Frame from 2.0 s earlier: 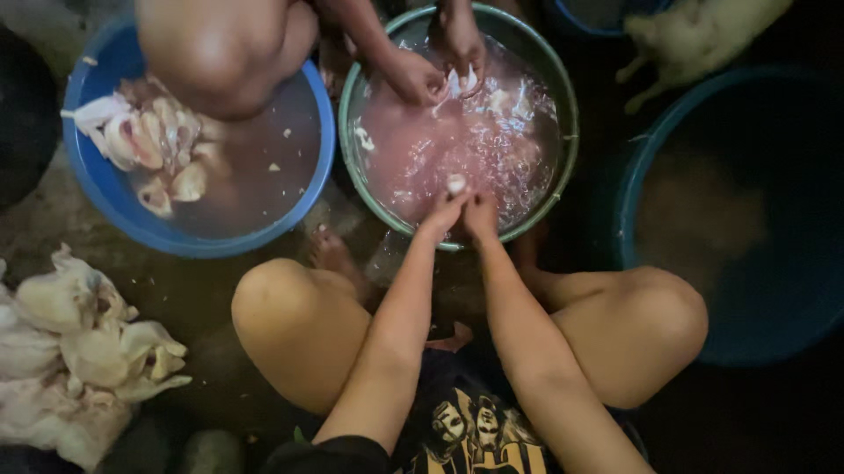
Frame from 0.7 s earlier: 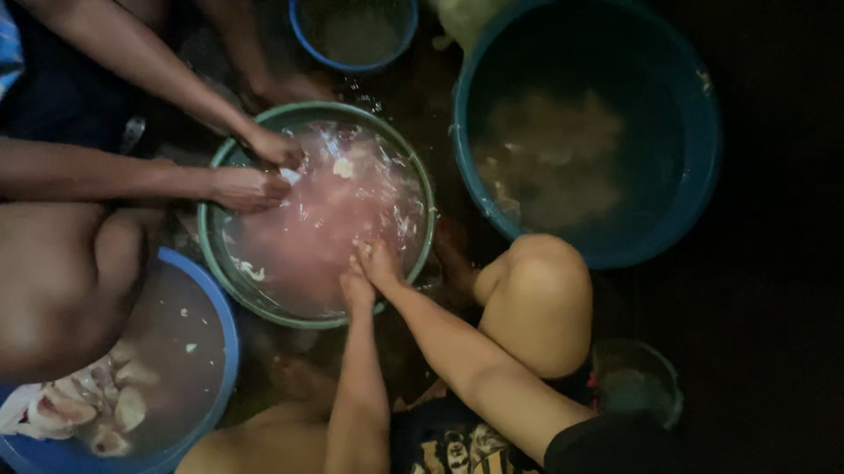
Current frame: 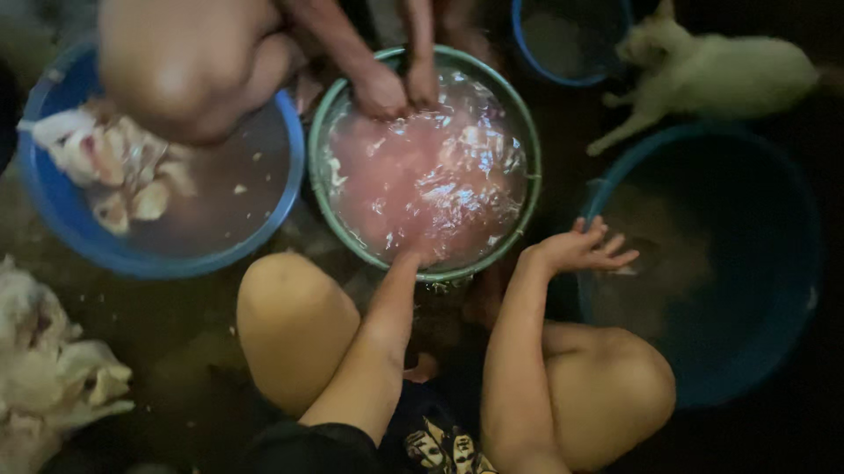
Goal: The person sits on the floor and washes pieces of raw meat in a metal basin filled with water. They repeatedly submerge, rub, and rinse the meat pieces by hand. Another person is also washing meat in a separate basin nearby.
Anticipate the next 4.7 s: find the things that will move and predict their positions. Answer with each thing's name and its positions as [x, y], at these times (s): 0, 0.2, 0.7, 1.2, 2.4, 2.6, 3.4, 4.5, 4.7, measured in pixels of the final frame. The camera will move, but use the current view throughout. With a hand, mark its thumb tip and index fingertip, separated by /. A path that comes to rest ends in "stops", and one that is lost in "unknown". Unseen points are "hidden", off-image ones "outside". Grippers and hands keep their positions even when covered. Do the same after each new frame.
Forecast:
raw chicken piece: hidden [439, 223] [436, 224] [449, 214] [429, 220] [427, 244] [437, 224] [429, 227] [436, 228]
left hand: [442, 243]/[438, 231] [451, 221]/[446, 208] [438, 219]/[441, 217] [437, 208]/[427, 194] [408, 199]/[431, 218] [412, 199]/[423, 193] [444, 220]/[445, 213] [415, 209]/[397, 203] [445, 225]/[435, 212]
right hand: [604, 231]/[639, 251] [535, 196]/[559, 188] [440, 214]/[437, 209] [468, 205]/[464, 198] [440, 212]/[438, 210] [430, 234]/[423, 235] [509, 192]/[513, 179] [440, 218]/[431, 213] [445, 221]/[437, 214]

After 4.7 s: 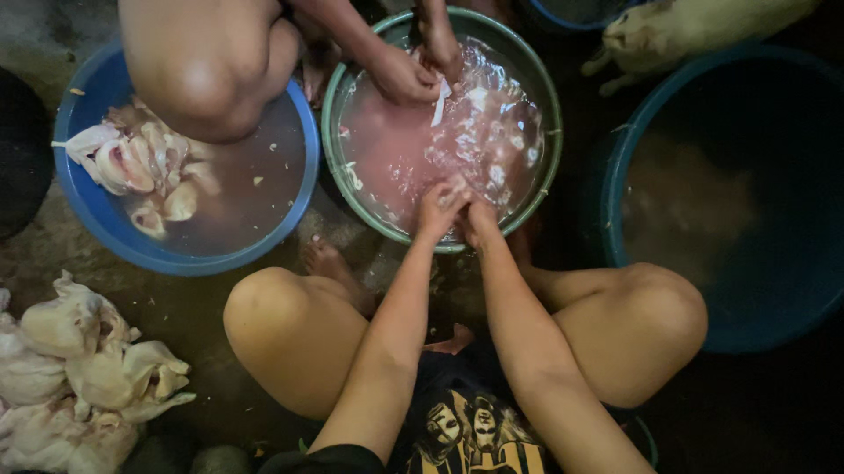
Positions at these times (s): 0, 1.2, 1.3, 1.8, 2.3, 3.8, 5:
raw chicken piece: [458, 196] [453, 190] [449, 190] [453, 210] [437, 205] [459, 195] [449, 208]
left hand: [466, 192]/[455, 180] [451, 186]/[451, 185] [444, 183]/[445, 180] [460, 207]/[459, 212] [442, 184]/[444, 194] [452, 195]/[448, 189] [455, 194]/[456, 224]
right hand: [466, 189]/[457, 182] [473, 181]/[460, 185] [464, 176]/[447, 181] [476, 174]/[462, 189] [437, 179]/[435, 182] [458, 178]/[463, 167] [451, 168]/[439, 188]

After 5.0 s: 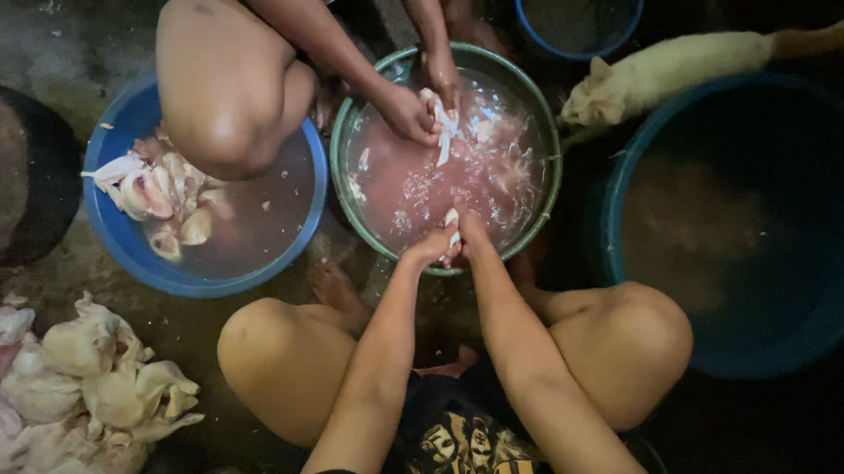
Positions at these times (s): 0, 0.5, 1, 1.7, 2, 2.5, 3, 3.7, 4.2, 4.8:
raw chicken piece: [452, 230] [457, 214] [454, 214] [672, 243] hidden hidden hidden hidden hidden hidden
raw chicken piece: hidden hidden hidden hidden hidden [448, 215] [468, 219] [461, 210] [458, 224] [456, 214]
left hand: [460, 216]/[461, 246] [448, 213]/[454, 236] [443, 199]/[449, 210] [456, 236]/[443, 215] [449, 239]/[441, 225] [437, 197]/[444, 197] [473, 213]/[468, 216] [442, 197]/[438, 200] [456, 207]/[454, 213] [460, 212]/[451, 208]
right hand: [455, 191]/[444, 210] [446, 195]/[448, 201] [445, 202]/[439, 204] [625, 207]/[660, 221] [547, 188]/[584, 179] [442, 204]/[440, 195] [492, 197]/[481, 196] [471, 200]/[465, 210] [472, 201]/[479, 195] [461, 202]/[465, 207]

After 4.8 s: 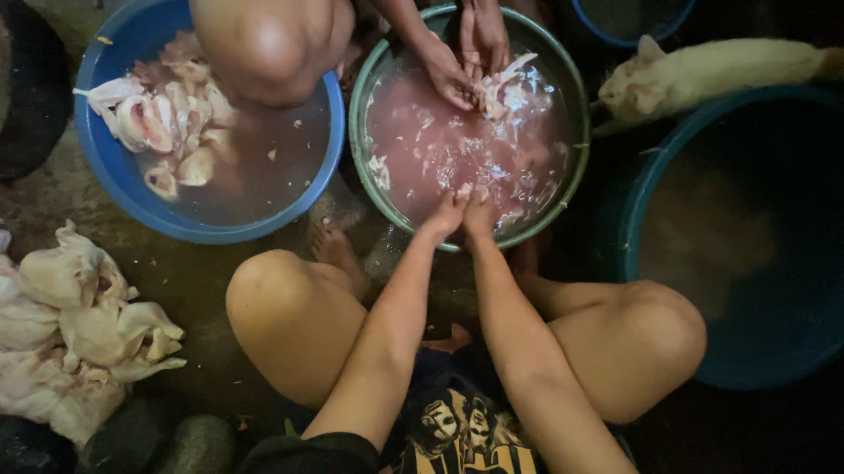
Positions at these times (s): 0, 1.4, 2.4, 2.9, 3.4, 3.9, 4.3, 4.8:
raw chicken piece: [467, 194] [461, 186] [448, 196] [429, 188] [451, 183] [435, 179] [434, 180] [444, 178]
left hand: [471, 192]/[462, 187] [453, 181]/[443, 175] [427, 168]/[448, 169] [421, 177]/[417, 184] [453, 184]/[445, 184] [436, 177]/[436, 175] [434, 178]/[426, 170] [448, 175]/[448, 170]
right hand: [474, 182]/[476, 188] [495, 180]/[479, 182] [475, 177]/[474, 174] [470, 183]/[469, 189] [460, 186]/[462, 195] [477, 181]/[469, 180] [488, 183]/[478, 181] [464, 182]/[454, 181]

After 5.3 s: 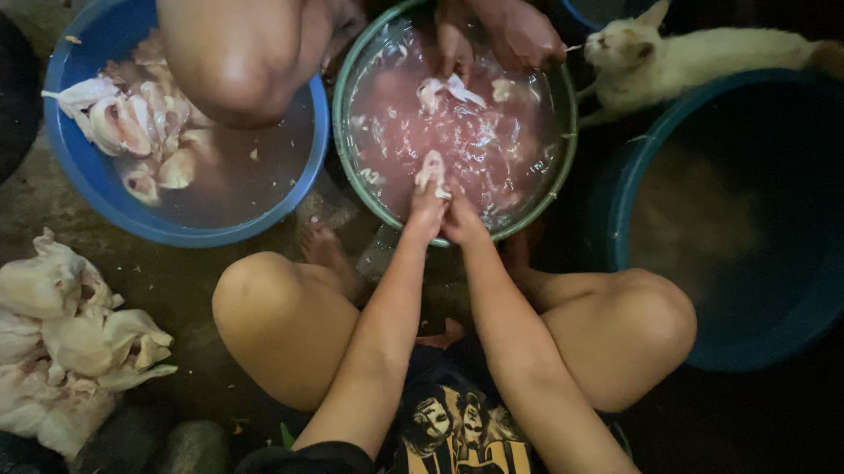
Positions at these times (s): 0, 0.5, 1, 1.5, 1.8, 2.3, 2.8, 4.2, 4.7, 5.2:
raw chicken piece: [433, 175] [404, 177] [406, 176] [418, 174] [407, 171] [463, 195] [456, 199] [457, 203] [455, 200] [433, 179]
left hand: [434, 171]/[439, 167] [402, 171]/[404, 169] [404, 169]/[413, 171] [422, 170]/[428, 170] [414, 169]/[396, 165] [468, 196]/[459, 189] [464, 196]/[467, 193] [456, 204]/[462, 190] [451, 196]/[458, 190] [431, 181]/[433, 169]
right hand: [452, 172]/[428, 176] [488, 177]/[477, 174] [505, 168]/[501, 173] [499, 170]/[495, 176] [515, 179]/[524, 172] [478, 174]/[479, 174] [462, 172]/[451, 173] [467, 169]/[457, 179] [497, 170]/[484, 175] [453, 153]/[434, 156]

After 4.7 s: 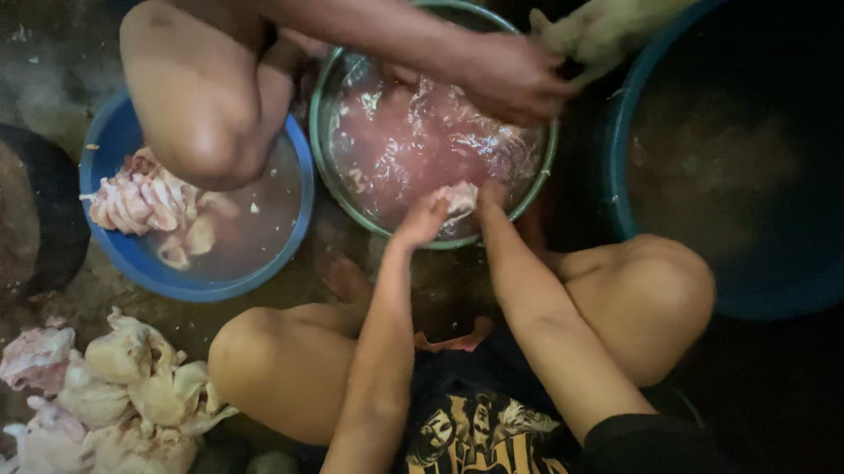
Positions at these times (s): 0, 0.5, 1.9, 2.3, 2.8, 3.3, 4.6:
raw chicken piece: [458, 199] [431, 184] hidden hidden hidden hidden hidden
raw chicken piece: hidden hidden hidden hidden [459, 187] [459, 182] [440, 181]
left hand: [450, 197]/[457, 189] [429, 186]/[431, 174] [567, 185]/[568, 161] [466, 147]/[462, 137] [450, 156]/[455, 152] [448, 162]/[451, 167] [426, 160]/[431, 164]
right hand: [494, 159]/[484, 167] [443, 155]/[426, 162] [467, 170]/[448, 177] [466, 141]/[447, 151] [449, 169]/[444, 165] [460, 160]/[460, 163] [446, 182]/[440, 172]

